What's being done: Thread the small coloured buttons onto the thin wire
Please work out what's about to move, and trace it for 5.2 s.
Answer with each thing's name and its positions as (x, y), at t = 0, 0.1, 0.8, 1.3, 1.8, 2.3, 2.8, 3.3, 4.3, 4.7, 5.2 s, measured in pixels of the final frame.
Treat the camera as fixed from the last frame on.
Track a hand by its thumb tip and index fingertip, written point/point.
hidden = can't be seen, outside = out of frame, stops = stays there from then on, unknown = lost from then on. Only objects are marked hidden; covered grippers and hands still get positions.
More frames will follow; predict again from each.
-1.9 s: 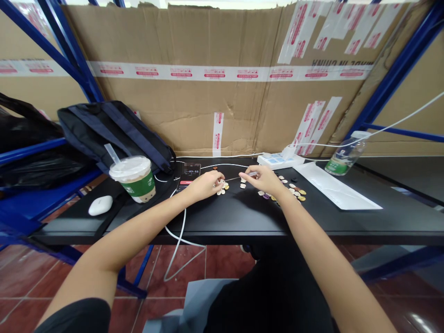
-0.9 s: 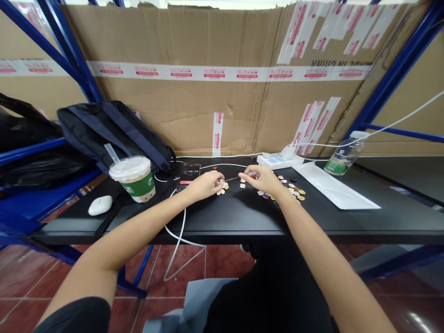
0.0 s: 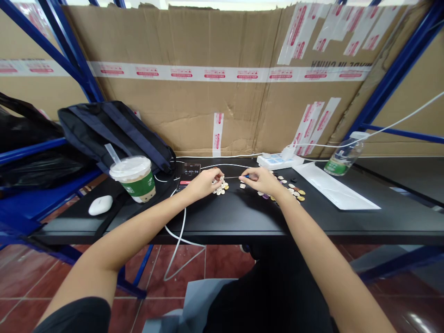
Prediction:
thin metal wire: (233, 178) (233, 177) (234, 178) (234, 178) (234, 177) (235, 177) (242, 171) (249, 173) (240, 176) stops
small cream button: hidden hidden hidden hidden hidden hidden (243, 177) (243, 177) (231, 178) stops
right hand: (240, 178)/(242, 180) (240, 178)/(242, 180) (241, 179)/(243, 181) (241, 179)/(244, 182) (242, 178)/(244, 180) (243, 177)/(245, 179) (252, 171)/(253, 171) (258, 169)/(261, 170) (252, 173)/(252, 174) (250, 173)/(250, 173) (249, 174)/(248, 174)

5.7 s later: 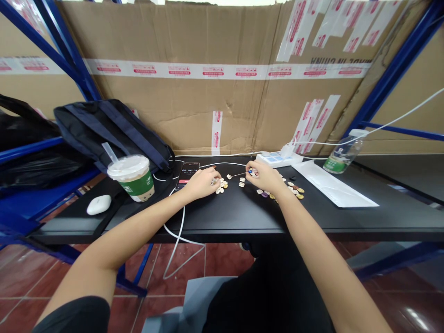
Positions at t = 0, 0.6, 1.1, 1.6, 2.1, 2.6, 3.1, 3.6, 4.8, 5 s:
left hand: (220, 181)/(221, 181) (225, 183)/(226, 181) (226, 184)/(229, 178) (224, 180)/(226, 173) (225, 183)/(226, 180) stops

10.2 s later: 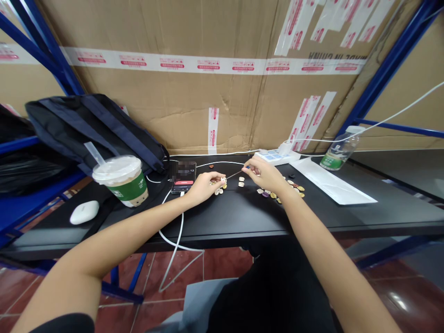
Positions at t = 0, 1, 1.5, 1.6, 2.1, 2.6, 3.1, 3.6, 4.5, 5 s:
thin metal wire: (234, 175) (235, 176) (235, 176) (236, 176) (247, 173) (247, 174) (247, 174) (240, 176) stops
small cream button: (241, 179) (241, 179) (241, 179) (241, 179) (241, 179) (242, 178) (242, 179) (232, 180) stops
left hand: (226, 183)/(227, 179) (220, 175)/(222, 176) (219, 177)/(221, 181) (218, 177)/(222, 179) (220, 180)/(223, 182) (221, 180)/(223, 182) (221, 181)/(223, 183) (221, 181)/(224, 184) (225, 185)/(226, 183) (226, 187)/(227, 186)
right hand: (244, 170)/(245, 171) (245, 170)/(247, 172) (245, 170)/(247, 172) (246, 169)/(248, 171) (257, 165)/(259, 167) (255, 167)/(258, 169) (254, 168)/(256, 169) (249, 172)/(250, 177) (247, 170)/(247, 174) (246, 171)/(246, 174)

